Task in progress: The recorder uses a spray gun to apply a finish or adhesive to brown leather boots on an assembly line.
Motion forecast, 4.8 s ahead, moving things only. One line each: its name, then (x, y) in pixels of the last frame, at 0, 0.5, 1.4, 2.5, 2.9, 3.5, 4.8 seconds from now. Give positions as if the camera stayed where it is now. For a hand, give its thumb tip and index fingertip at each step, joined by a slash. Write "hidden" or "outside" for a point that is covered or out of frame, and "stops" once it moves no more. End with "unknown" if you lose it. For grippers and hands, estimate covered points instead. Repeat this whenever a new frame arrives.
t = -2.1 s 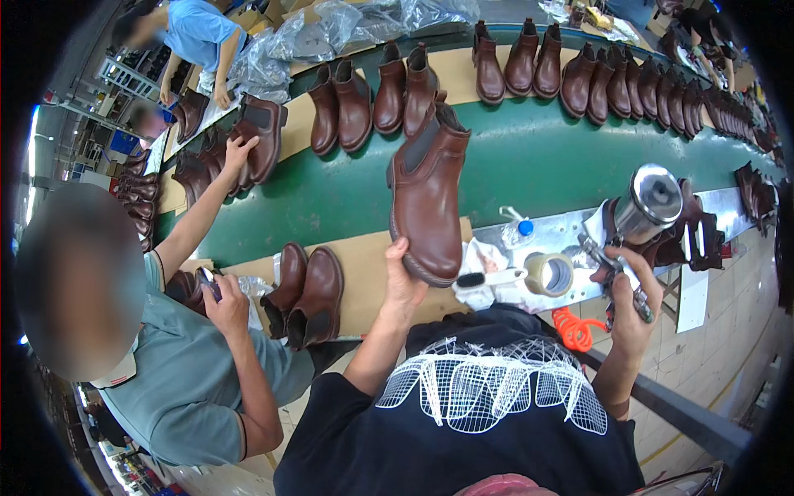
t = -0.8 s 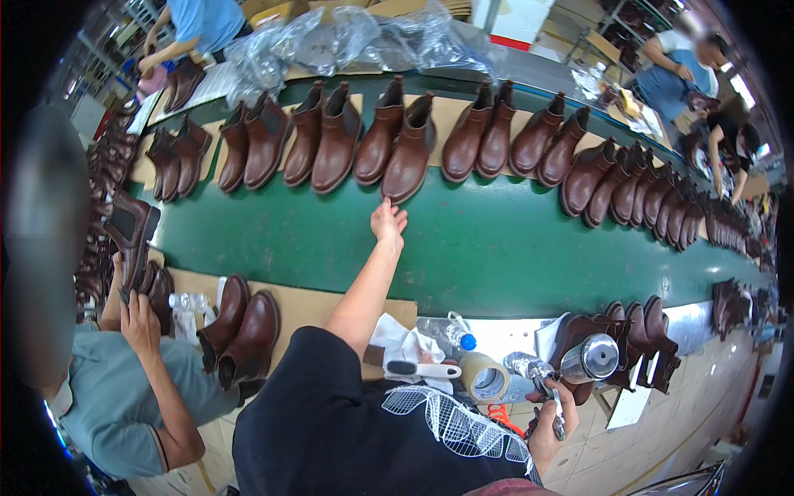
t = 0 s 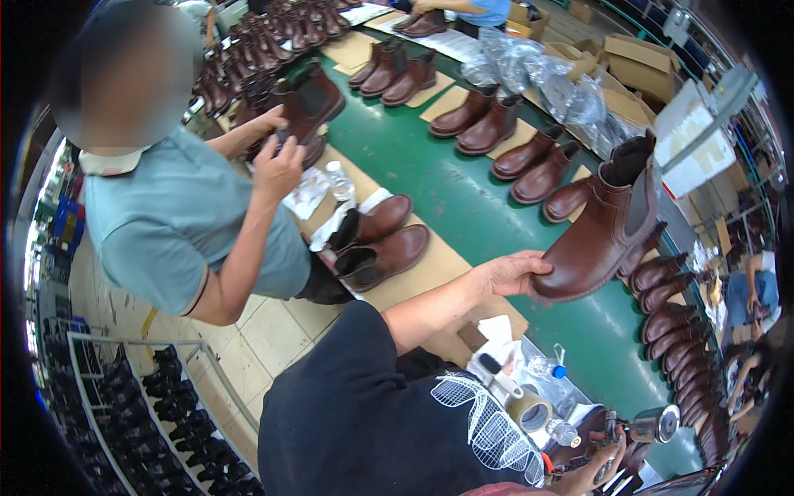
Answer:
metal spray gun: (635, 432) (625, 405) (615, 389) (624, 387) (603, 382) (568, 376) (615, 395)
brown leather ankle boot: (602, 226) (300, 274) (399, 294) (537, 294) (539, 282) (543, 291) (534, 327)
left hand: (554, 258)/(566, 260) (462, 283)/(493, 241) (455, 308)/(502, 298) (483, 321)/(492, 281) (489, 317)/(498, 279) (487, 310)/(497, 275) (485, 288)/(507, 302)
right hand: (610, 439)/(610, 428) (597, 420)/(607, 406) (588, 408)/(592, 400) (573, 413)/(593, 392) (548, 406)/(566, 389) (506, 404)/(533, 388) (563, 416)/(580, 399)

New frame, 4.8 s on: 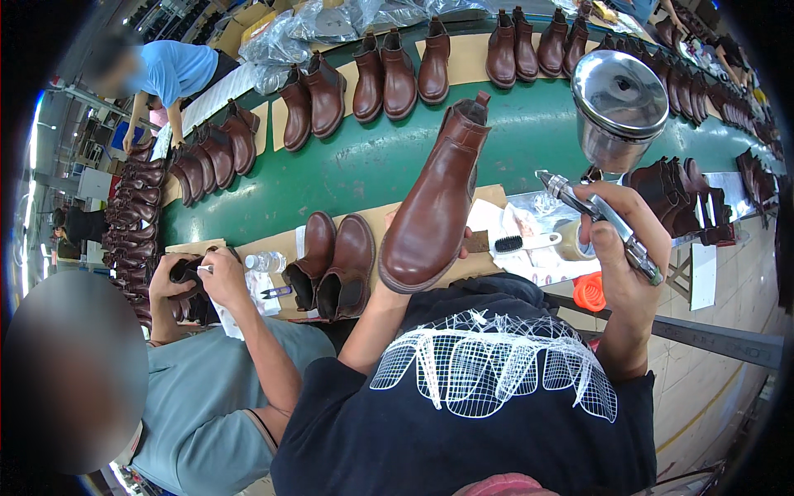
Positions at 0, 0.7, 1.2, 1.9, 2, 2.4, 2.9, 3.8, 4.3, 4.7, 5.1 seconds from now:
metal spray gun: (610, 155) (584, 188) (563, 214) (609, 184) (617, 173) (604, 168) (587, 183) (596, 185) (615, 190) (617, 187) (571, 219)
brown leather ankle boot: (437, 198) (430, 188) (426, 187) (433, 198) (433, 201) (424, 195) (428, 192) (448, 193) (445, 192) (450, 180) (439, 166)
left hand: (420, 208)/(452, 195) (405, 203)/(460, 205) (397, 196)/(453, 195) (397, 209)/(443, 204) (399, 210)/(445, 205) (403, 210)/(457, 211) (406, 208)/(447, 191) (413, 209)/(450, 201) (406, 202)/(461, 198) (424, 216)/(442, 190) (428, 210)/(430, 179)
right hand: (588, 226)/(587, 194) (561, 264)/(565, 229) (545, 286)/(552, 252) (587, 247)/(588, 221) (591, 237)/(590, 209) (586, 229)/(585, 200) (564, 259)/(566, 226) (570, 263)/(572, 230) (591, 245)/(590, 221) (587, 256)/(587, 227) (549, 299)/(552, 259)

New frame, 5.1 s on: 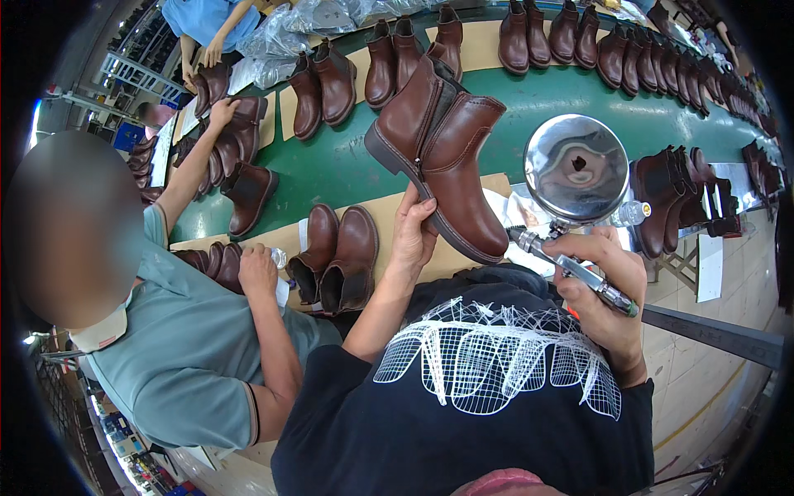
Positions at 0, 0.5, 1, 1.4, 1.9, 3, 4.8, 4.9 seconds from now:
metal spray gun: (574, 208) (613, 174) (615, 176) (597, 200) (625, 182) (660, 172) (602, 137) (603, 132)
brown leather ankle boot: (447, 40) (447, 40) (447, 40) (447, 40) (447, 40) (447, 40) (418, 167) (420, 166)
brown leather ankle boot: (440, 155) (434, 179) (434, 178) (439, 173) (438, 176) (496, 43) stops
left hand: (430, 200)/(432, 168) (417, 192)/(458, 186) (429, 199)/(458, 181) (415, 192)/(453, 172) (421, 189)/(449, 177) (455, 94)/(460, 106) (469, 230)/(440, 199) (470, 232)/(440, 200)
right hand: (552, 290)/(555, 249) (580, 258)/(580, 221) (588, 248)/(586, 216) (575, 271)/(579, 240) (620, 226)/(607, 209) (657, 202)/(649, 187) (583, 215)/(578, 181) (578, 212)/(574, 177)

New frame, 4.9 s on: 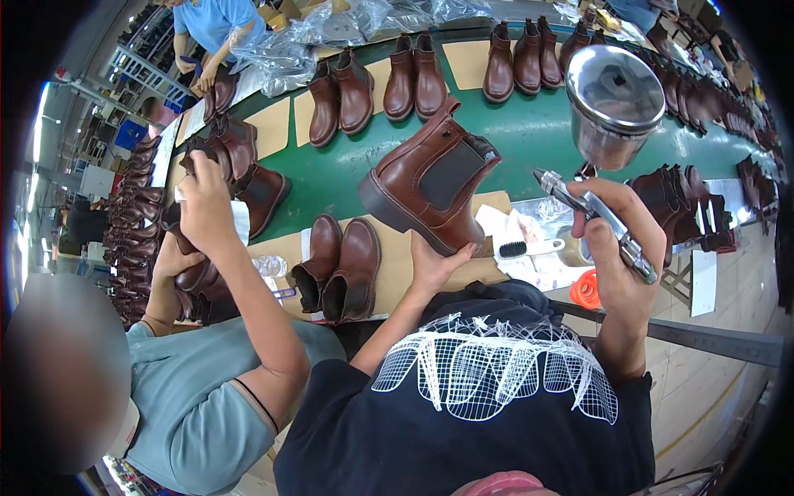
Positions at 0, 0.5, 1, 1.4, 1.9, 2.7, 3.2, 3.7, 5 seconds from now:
metal spray gun: (605, 151) (586, 174) (558, 196) (547, 208) (581, 193) (628, 172) (611, 169) (606, 179) (621, 169)
brown leather ankle boot: (429, 181) (438, 179) (441, 174) (432, 168) (433, 169) (449, 191) (450, 201) (441, 188) (450, 205)
left hand: (474, 247)/(445, 215) (479, 246)/(450, 211) (480, 244)/(450, 216) (479, 245)/(450, 205) (477, 248)/(452, 206) (408, 216)/(446, 202) (400, 208)/(455, 197) (408, 209)/(447, 202) (409, 222)/(450, 212)
right hand: (583, 223)/(578, 192) (564, 241)/(563, 213) (535, 278)/(540, 239) (532, 285)/(535, 250) (558, 259)/(561, 231) (608, 223)/(603, 201) (589, 229)/(589, 204) (581, 245)/(583, 219) (600, 230)/(597, 204)

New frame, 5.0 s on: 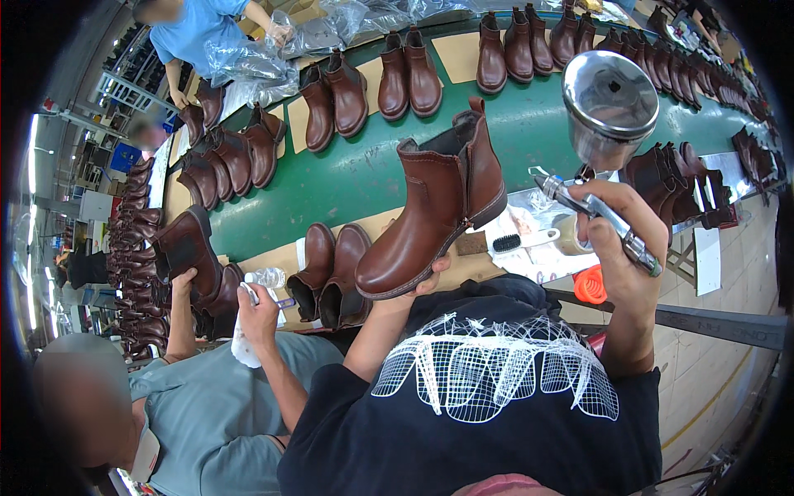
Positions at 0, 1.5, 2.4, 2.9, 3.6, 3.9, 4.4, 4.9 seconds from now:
metal spray gun: (603, 154) (589, 163) (548, 205) (555, 202) (579, 170) (570, 182) (551, 205) (597, 186)
brown leather ankle boot: (434, 205) (415, 177) (391, 157) (400, 162) (419, 194) (415, 190) (431, 188) (452, 179)
left hand: (396, 225)/(437, 211) (421, 241)/(434, 208) (450, 232)/(418, 197) (428, 227)/(417, 195) (380, 212)/(438, 198) (379, 206)/(434, 189) (398, 215)/(441, 200) (390, 212)/(432, 197)
right hand: (584, 221)/(580, 193) (566, 229)/(565, 200) (528, 286)/(532, 245) (531, 292)/(535, 249) (556, 244)/(558, 211) (551, 263)/(554, 228) (541, 277)/(543, 243) (590, 239)/(584, 221)

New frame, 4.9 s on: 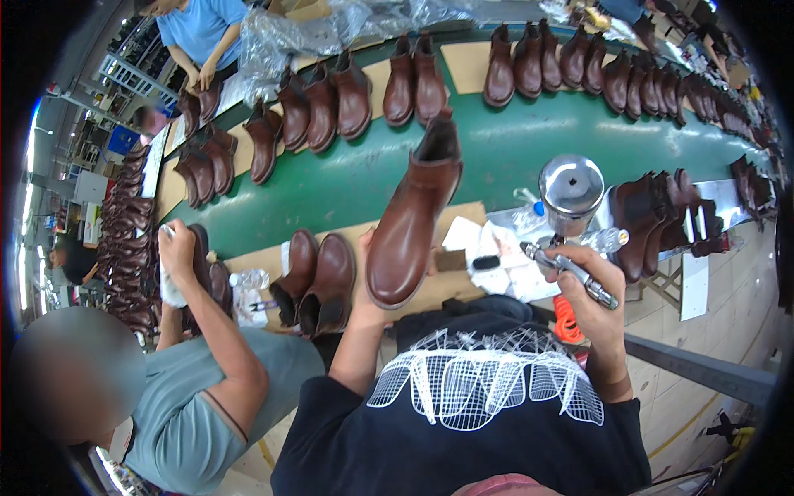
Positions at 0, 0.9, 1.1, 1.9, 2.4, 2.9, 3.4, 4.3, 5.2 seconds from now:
metal spray gun: (571, 223) (643, 207) (638, 206) (634, 204) (644, 190) (578, 180) (521, 161) (464, 234) (562, 199)
brown leather ankle boot: (414, 213) (467, 72) (481, 70) stops
brown leather ankle boot: (429, 79) (429, 79) (429, 79) (438, 69) (365, 89) (357, 180) (381, 197) (370, 187) (375, 210)
left hand: (366, 228)/(409, 215) (456, 102)/(463, 104) (464, 97)/(466, 104) (442, 92)/(439, 101) (340, 132)/(411, 103) (411, 225)/(387, 195) (424, 248)/(402, 222) (412, 240)/(391, 217) (355, 231)/(397, 210)
right hand: (558, 277)/(553, 258) (641, 234)/(630, 232) (638, 232)/(626, 233) (631, 238)/(621, 232) (638, 233)/(625, 219) (566, 246)/(557, 219) (507, 246)/(508, 212) (462, 315)/(465, 279) (538, 267)/(539, 233)

